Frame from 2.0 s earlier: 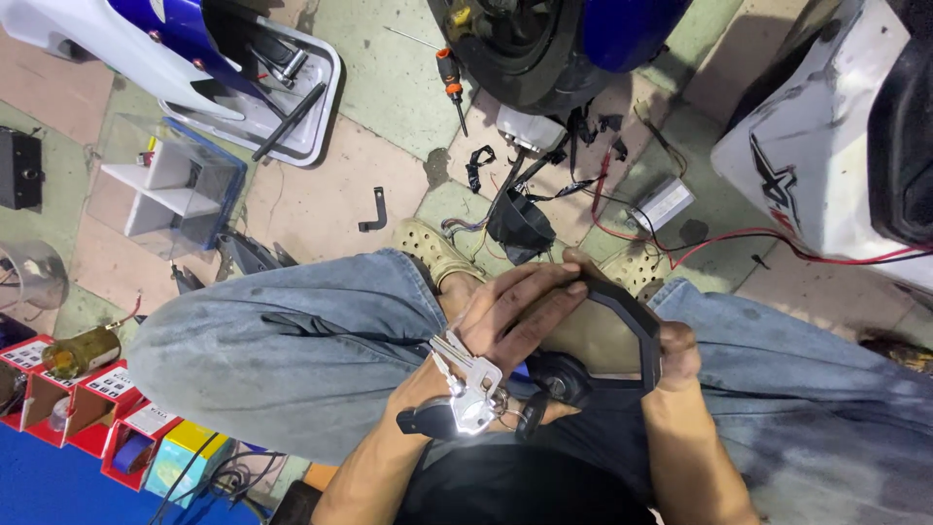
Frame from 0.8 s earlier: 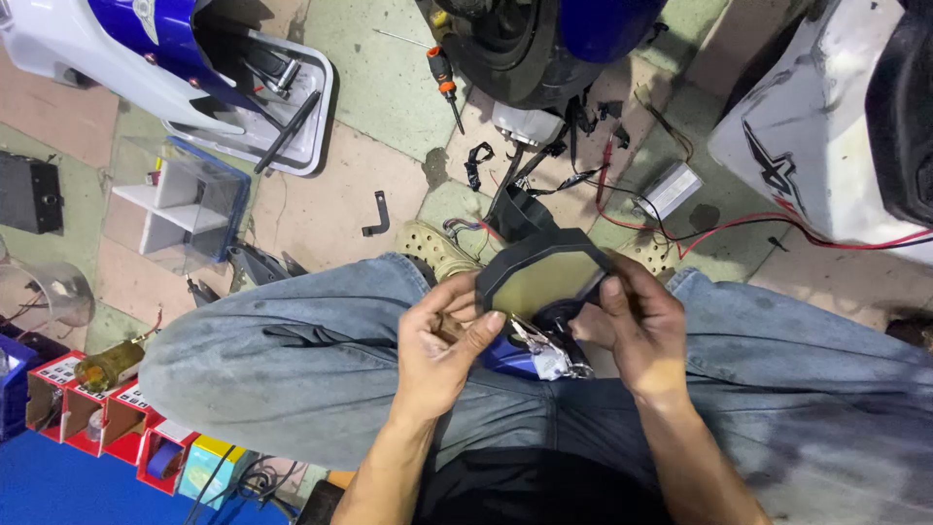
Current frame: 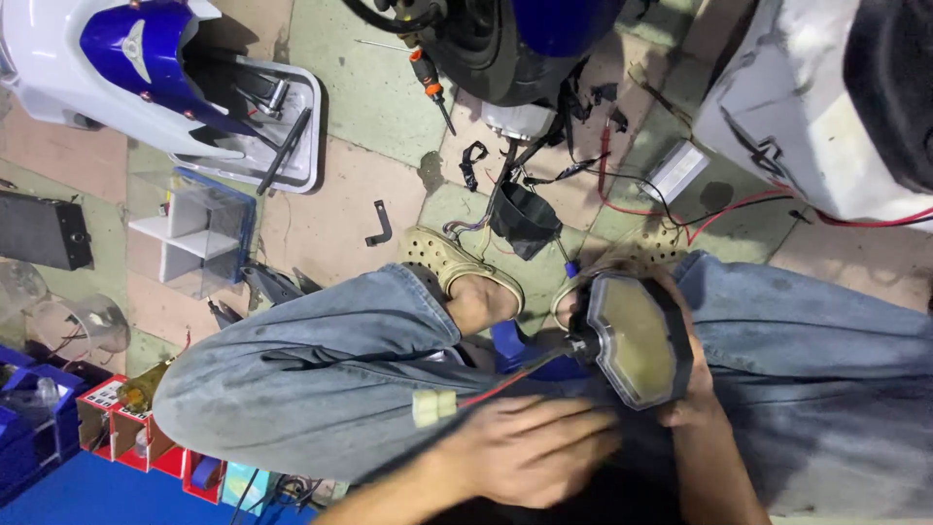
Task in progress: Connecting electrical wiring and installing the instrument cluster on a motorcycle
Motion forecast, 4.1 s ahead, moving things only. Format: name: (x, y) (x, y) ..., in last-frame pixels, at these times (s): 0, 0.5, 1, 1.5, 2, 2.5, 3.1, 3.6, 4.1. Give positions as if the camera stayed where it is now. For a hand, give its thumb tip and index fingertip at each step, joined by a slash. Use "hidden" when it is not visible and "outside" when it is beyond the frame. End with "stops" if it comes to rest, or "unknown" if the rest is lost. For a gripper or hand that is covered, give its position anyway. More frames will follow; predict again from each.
black instrument cover with clear lens: (633, 338) (646, 346) (664, 364) (644, 385) (648, 416) (602, 391) (598, 399) (584, 388) (572, 364)
white speedometer with blue dial: (516, 120) (528, 117) (518, 182) (511, 461) (550, 512) outside (558, 468) (520, 471) (570, 459)
left hand: (569, 430)/(575, 412) (560, 136)/(470, 104) (530, 230)/(457, 140) (493, 446)/(424, 299) (495, 489)/(523, 325) (502, 493)/(565, 381) (498, 450)/(570, 382) (495, 496)/(520, 308) (515, 468)/(544, 304)
right hand: (667, 374)/(658, 282) (691, 407)/(678, 280) (714, 469)/(680, 290) (675, 498)/(662, 310) outside/(626, 331) (625, 329)/(588, 315) (590, 337)/(540, 354) (617, 493)/(559, 301) (545, 475)/(592, 288)

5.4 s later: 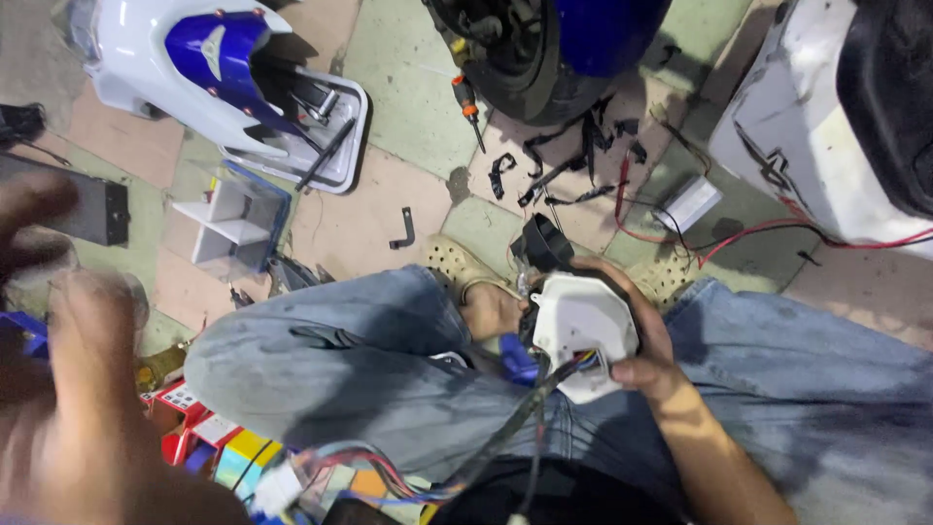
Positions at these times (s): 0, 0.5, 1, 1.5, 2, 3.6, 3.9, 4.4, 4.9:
black instrument cover with clear lens: (583, 277) (642, 307) (760, 391) (718, 287) (683, 267) (686, 243) (686, 238) (671, 249) (688, 297)
white speedometer with blue dial: (583, 332) (610, 353) (707, 431) (680, 323) (642, 293) (658, 283) (659, 277) (662, 304) (656, 336)
left hand: (123, 229)/(130, 197) (585, 341)/(612, 272) (659, 389)/(694, 370) (652, 309)/(684, 281) (612, 273)/(644, 260) (627, 271)/(654, 236) (627, 272)/(649, 236) (645, 326)/(647, 253) (615, 345)/(617, 275)
right hand: (613, 368)/(580, 261) (641, 368)/(595, 281) (777, 433)/(739, 353) outside outside outside (818, 352)/(820, 350) (704, 367)/(711, 357) (674, 401)/(717, 290)

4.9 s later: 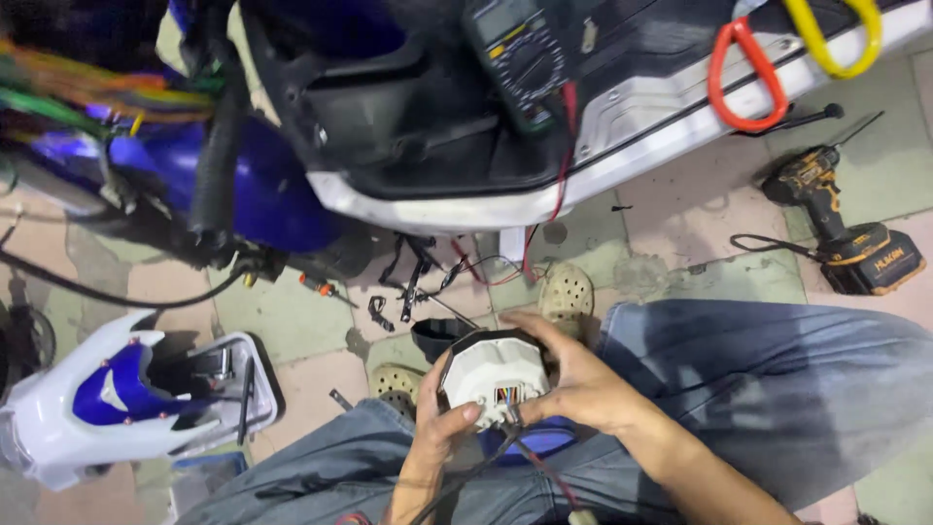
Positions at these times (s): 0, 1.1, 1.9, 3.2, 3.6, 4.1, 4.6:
black instrument cover with clear lens: (493, 335) (495, 303) (490, 308) (465, 317) (342, 377) (346, 399) (397, 379)
white speedometer with blue dial: (494, 379) (490, 344) (486, 349) (458, 362) (283, 412) (304, 408) (355, 388)
green digital multimeter: (520, 61) outside outside hidden (599, 285) (580, 268) (580, 268)
long blue-handled screwdriver: (458, 314) (458, 314) (458, 314) (458, 314) (458, 314) (487, 340) (479, 376)
left hand: (473, 408)/(460, 349) (460, 364)/(471, 318) (455, 367)/(469, 322) (414, 388)/(432, 342) (235, 472)/(240, 412) (268, 461)/(280, 457) (324, 426)/(326, 375)
right hand: (518, 423)/(499, 319) (616, 46)/outside (604, 53)/(601, 17) unknown

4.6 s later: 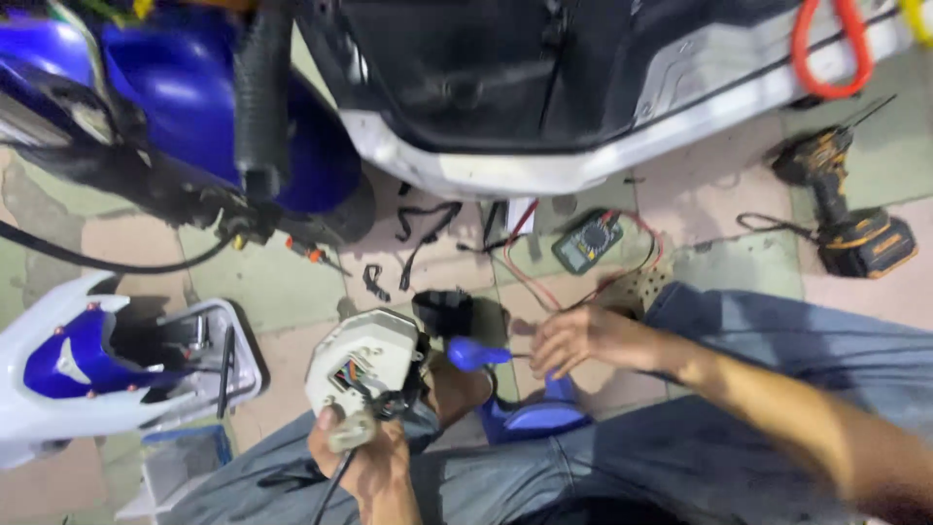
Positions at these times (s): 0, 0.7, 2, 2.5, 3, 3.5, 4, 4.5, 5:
black instrument cover with clear lens: (408, 357) (436, 335) (420, 334) (478, 387) (516, 421) (473, 346) (464, 340) (461, 338) (450, 348)
white speedometer with blue dial: (362, 367) (390, 349) (456, 364) (507, 438) (539, 467) (506, 378) (497, 372) (492, 372) (483, 372)
long blue-handled screwdriver: (499, 356) (473, 293) (559, 452) (564, 392) (571, 365) (575, 413) (623, 443) (567, 448) (558, 425)
left hand: (330, 410)/(327, 352) (362, 383)/(364, 334) (438, 402)/(435, 334) (496, 460)/(490, 357) (531, 494)/(533, 384) (496, 408)/(464, 337) (488, 399)/(452, 334) (487, 400)/(447, 336) (495, 405)/(443, 339)
right hand: (548, 345)/(531, 357) (486, 345)/(499, 342) (636, 450)/(672, 396) (662, 341)/(710, 334) (679, 336)/(707, 330) (693, 366)/(697, 395) (713, 433)/(652, 436) (644, 497)/(647, 439) (681, 415)/(693, 405)

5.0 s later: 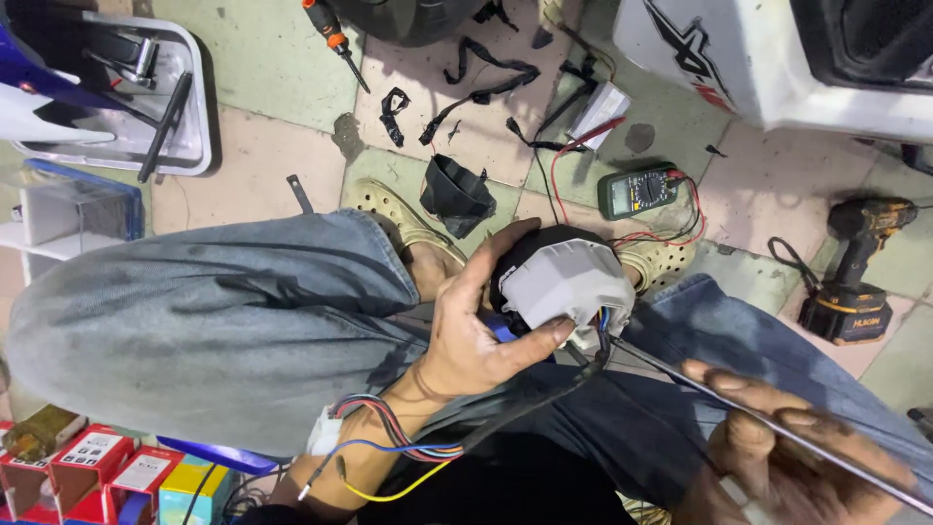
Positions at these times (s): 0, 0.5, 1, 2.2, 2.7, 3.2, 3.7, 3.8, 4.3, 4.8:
black instrument cover with clear lens: (539, 244) (527, 253) (506, 262) (501, 272) (481, 273) (436, 271) (419, 292) (426, 295) (462, 275) (453, 268)
white speedometer with blue dial: (569, 289) (561, 291) (546, 298) (526, 293) (527, 299) (482, 285) (447, 329) (457, 336) (487, 321) (481, 312)
long blue-handled screwdriver: (773, 424) (699, 430) (696, 438) (414, 180) (411, 167) (430, 146) (550, 316) (556, 398) outside (576, 472)
left hand: (568, 332)/(532, 228) (562, 321)/(530, 229) (551, 331)/(518, 234) (537, 321)/(509, 236) (520, 309)/(492, 249) (470, 312)/(461, 247) (437, 370)/(416, 278) (446, 372)/(421, 284) (473, 356)/(454, 273) (463, 350)/(449, 267)
right hand: (777, 430)/(803, 428) (788, 430)/(731, 390) (845, 500)/(793, 448) (588, 274)/(544, 252) (496, 165)/(484, 146) (516, 186)/(508, 165) (617, 285)/(647, 273) (652, 336)/(688, 348) (589, 434)/(593, 432) (606, 408)/(583, 407)

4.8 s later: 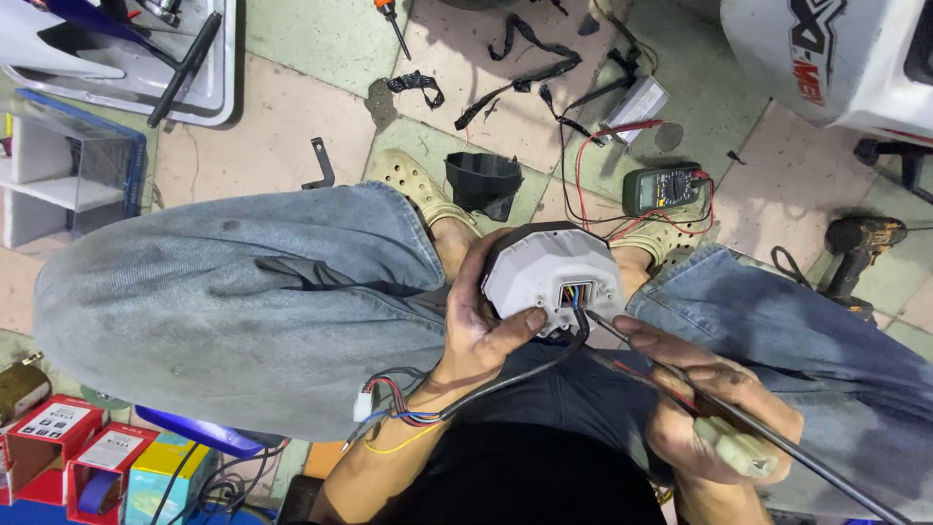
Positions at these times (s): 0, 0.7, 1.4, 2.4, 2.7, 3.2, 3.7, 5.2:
black instrument cover with clear lens: (528, 233) (516, 247) (507, 258) (492, 251) (499, 252) (594, 198) (613, 218) (563, 193)
white speedometer with blue dial: (554, 280) (546, 286) (542, 292) (527, 280) (532, 281) (617, 237) (628, 254) (587, 227)
long blue-handled screwdriver: (744, 417) (665, 417) (644, 422) (614, 430) (636, 415) (672, 412) hidden (683, 408)
left hand: (539, 316)/(516, 235) (541, 319)/(512, 238) (543, 329)/(512, 245) (531, 322)/(490, 239) (533, 321)/(485, 239) (590, 284)/(564, 177) (612, 295)/(587, 200) (579, 274)/(535, 183)
right hand: (703, 375)/(661, 379) (646, 381)/(661, 373) (725, 399)/(672, 349) (629, 407)/(623, 369) (623, 389)/(630, 367) (665, 414)/(660, 366) unknown

